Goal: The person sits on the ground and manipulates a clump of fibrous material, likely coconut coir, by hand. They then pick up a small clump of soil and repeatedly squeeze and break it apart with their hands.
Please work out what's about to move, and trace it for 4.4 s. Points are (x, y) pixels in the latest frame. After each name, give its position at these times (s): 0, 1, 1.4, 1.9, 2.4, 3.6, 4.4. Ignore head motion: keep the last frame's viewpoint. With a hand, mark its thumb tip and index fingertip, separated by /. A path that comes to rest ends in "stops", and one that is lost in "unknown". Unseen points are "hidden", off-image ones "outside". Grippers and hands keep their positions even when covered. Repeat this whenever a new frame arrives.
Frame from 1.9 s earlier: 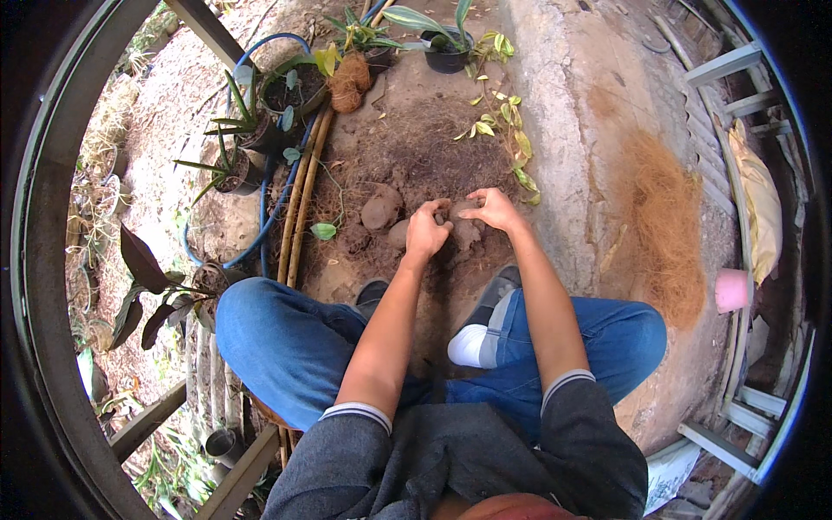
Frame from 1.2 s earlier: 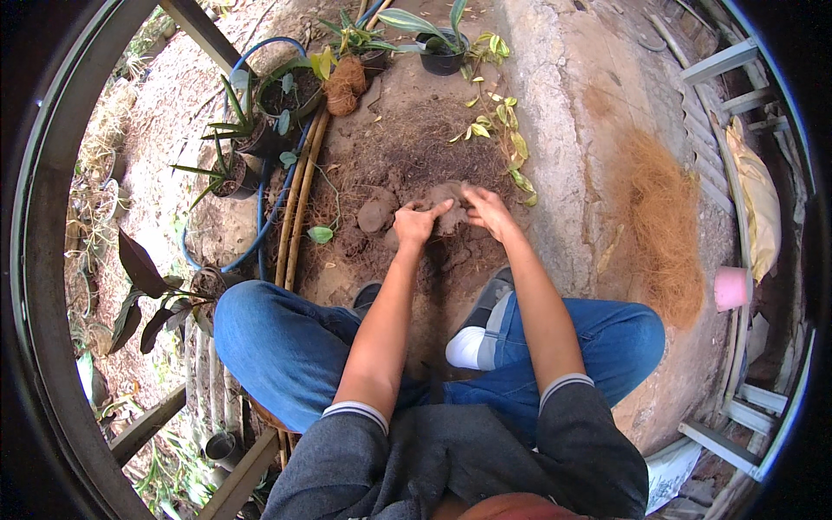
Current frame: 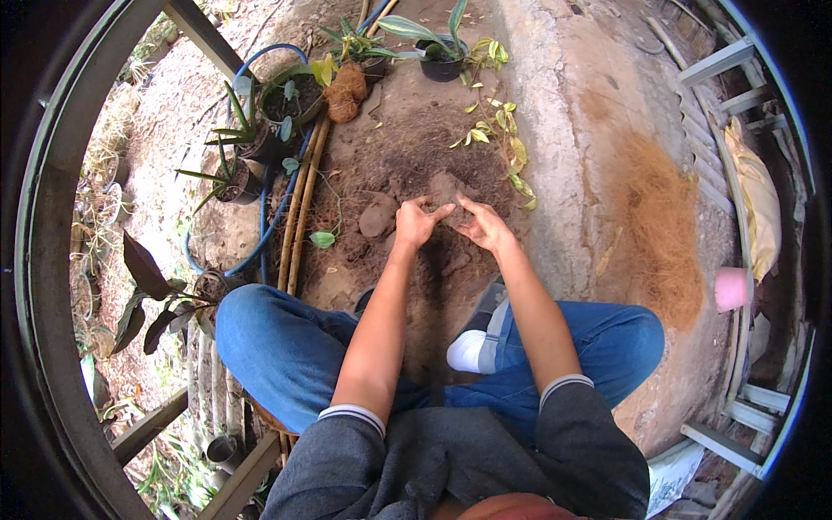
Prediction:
brown clump of soil: (449, 198) (448, 199) (455, 200) (437, 219) (438, 217) (442, 225) (444, 222)
left hand: (452, 209)/(426, 204) (454, 222)/(431, 214) (435, 216)/(418, 219) (428, 198)/(431, 205) (430, 204)/(426, 202) (435, 208)/(437, 211) (443, 205)/(439, 206)
right hand: (459, 197)/(453, 194) (457, 195)/(453, 194) (459, 198)/(468, 198) (433, 206)/(433, 199) (441, 205)/(444, 205) stops

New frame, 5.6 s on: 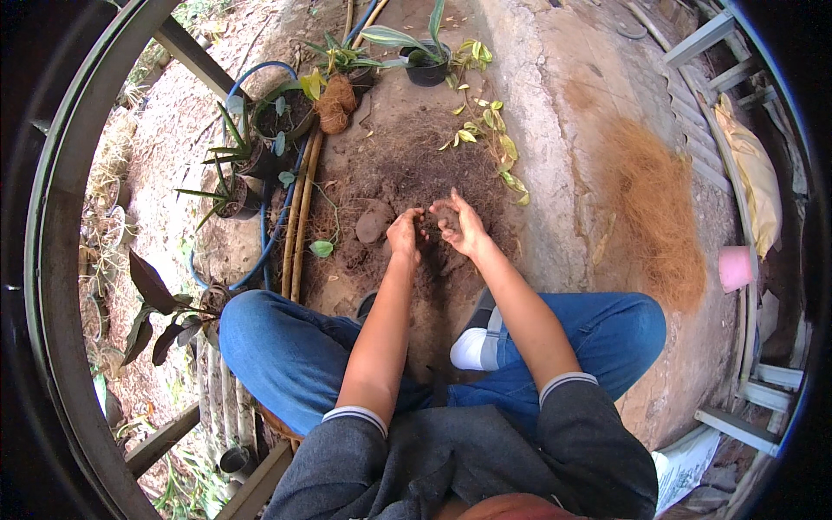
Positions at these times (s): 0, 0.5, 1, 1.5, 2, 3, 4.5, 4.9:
brown clump of soil: (442, 220) (437, 221) (446, 221) (447, 217) (446, 215) (425, 193) (410, 197) (415, 198)
left hand: (413, 209)/(419, 211) (419, 209)/(423, 217) (405, 211)/(415, 219) (416, 206)/(412, 211) (417, 207)/(414, 215) (418, 155)/(424, 176) (395, 156)/(408, 171) (392, 151)/(409, 182)
right hand: (446, 194)/(440, 208) (445, 197)/(439, 199) (446, 200)/(438, 200) (451, 195)/(446, 207) (456, 190)/(453, 206) (468, 128)/(466, 152) (446, 143)/(455, 173) (451, 143)/(454, 169)

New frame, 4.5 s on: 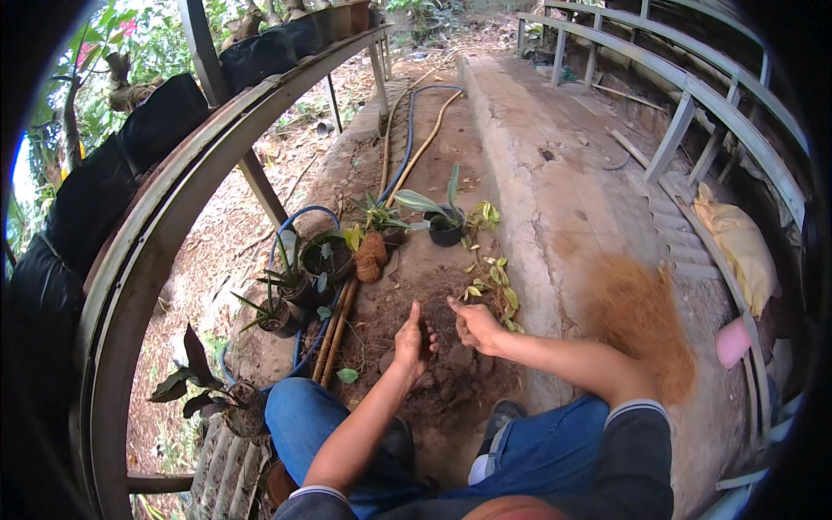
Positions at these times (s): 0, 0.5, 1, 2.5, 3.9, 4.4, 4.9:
brown clump of soil: (426, 338) (430, 339) (437, 340) (434, 314) (439, 318) (438, 301) (435, 304)
left hand: (417, 306)/(426, 318) (415, 301)/(426, 326) (426, 311)/(437, 327) (417, 288)/(436, 303) (417, 285)/(444, 283) (415, 281)/(440, 294) (413, 280)/(407, 281)
right hand: (455, 297)/(462, 320) (459, 297)/(461, 317) (459, 297)/(459, 318) (449, 293)/(445, 288) (436, 300)/(433, 296) (432, 294)/(433, 274) (431, 295)/(435, 280)

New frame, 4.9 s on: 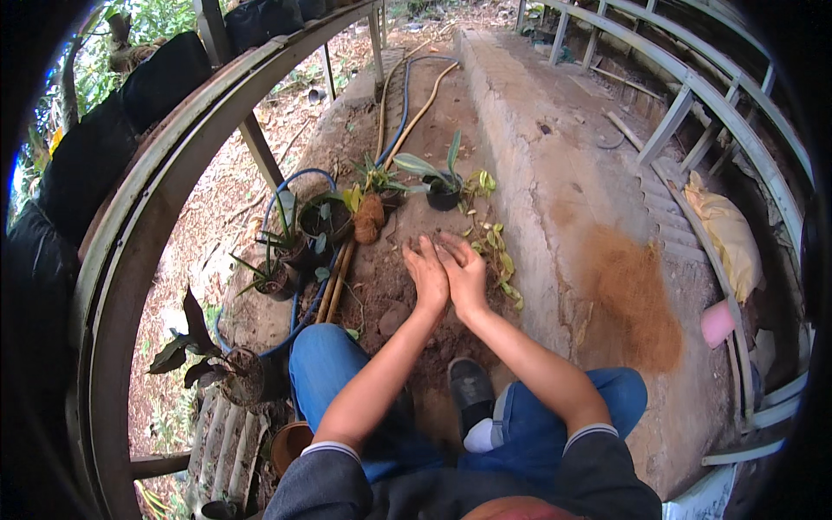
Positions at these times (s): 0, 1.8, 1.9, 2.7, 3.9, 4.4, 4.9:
brown clump of soil: (442, 260) (443, 283) (439, 288) (449, 293) (451, 289) stops
left hand: (423, 236)/(412, 238) (424, 247)/(449, 258) (425, 247)/(448, 259) (440, 269)/(469, 269) (443, 269)/(457, 274) (434, 261)/(453, 270) (444, 252)/(450, 270)
right hand: (439, 251)/(442, 236) (450, 269)/(439, 268) (447, 271)/(440, 265) (444, 280)/(441, 266) (448, 277)/(444, 264) (462, 261)/(454, 260) (476, 254)/(440, 260)

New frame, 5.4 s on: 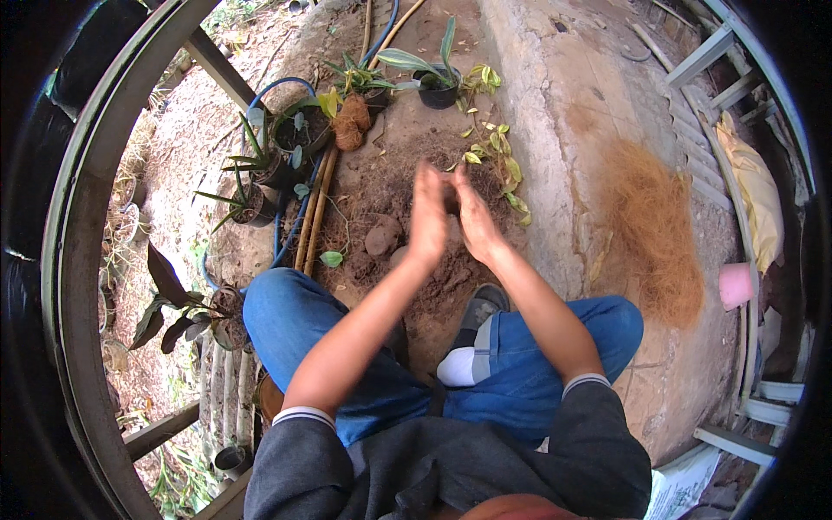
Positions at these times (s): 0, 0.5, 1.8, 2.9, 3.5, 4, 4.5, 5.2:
brown clump of soil: (450, 200) (450, 190) (459, 198) (460, 208) (442, 217) (453, 206) (444, 196) (454, 202)
left hand: (437, 173)/(434, 169) (421, 154)/(445, 166) (432, 169)/(453, 165) (450, 172)/(410, 155) (389, 178)/(464, 179) (455, 173)/(399, 146) (425, 159)/(456, 162) (458, 173)/(414, 140)
right hand: (459, 170)/(433, 175) (439, 199)/(440, 170) (473, 160)/(450, 186) (473, 170)/(441, 180) (435, 204)/(426, 199) (457, 172)/(433, 177) (441, 188)/(434, 149) (456, 175)/(439, 174)

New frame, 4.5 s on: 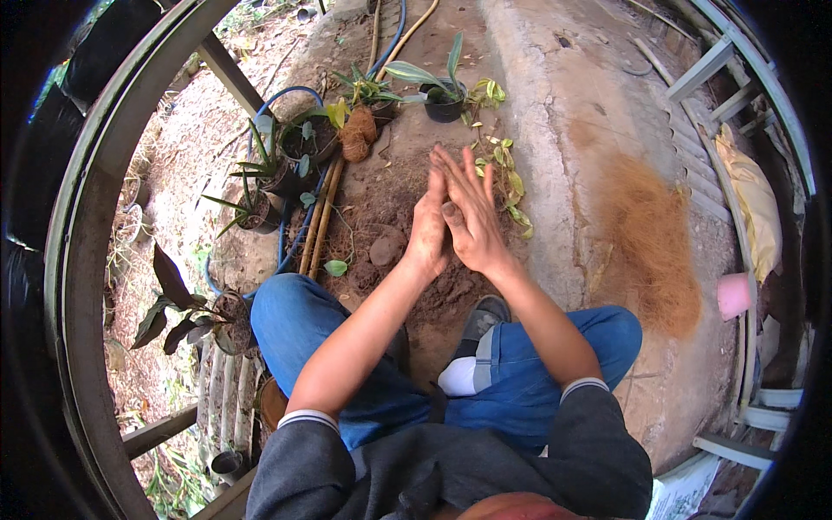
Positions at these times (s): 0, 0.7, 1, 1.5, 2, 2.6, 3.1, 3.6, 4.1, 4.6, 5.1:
brown clump of soil: (449, 208) (459, 213) (462, 197) (454, 194) (461, 204) (428, 196) (484, 218) (452, 200) (474, 212) (453, 206) (398, 191)
left hand: (430, 171)/(460, 175) (463, 186)/(420, 152) (443, 181)/(452, 168) (446, 175)/(442, 173) (436, 171)/(440, 181) (439, 161)/(444, 167) (477, 189)/(490, 205) (447, 158)/(456, 178) (493, 196)/(487, 200) (469, 193)/(450, 173) (371, 158)/(393, 176)
right hand: (447, 200)/(439, 161) (461, 187)/(443, 186) (475, 175)/(453, 172) (456, 197)/(451, 157) (463, 188)/(448, 186) (497, 177)/(491, 180) (511, 166)/(496, 175) (508, 158)/(477, 152) (522, 169)/(494, 151) (496, 169)/(469, 166) (415, 274)/(417, 248)

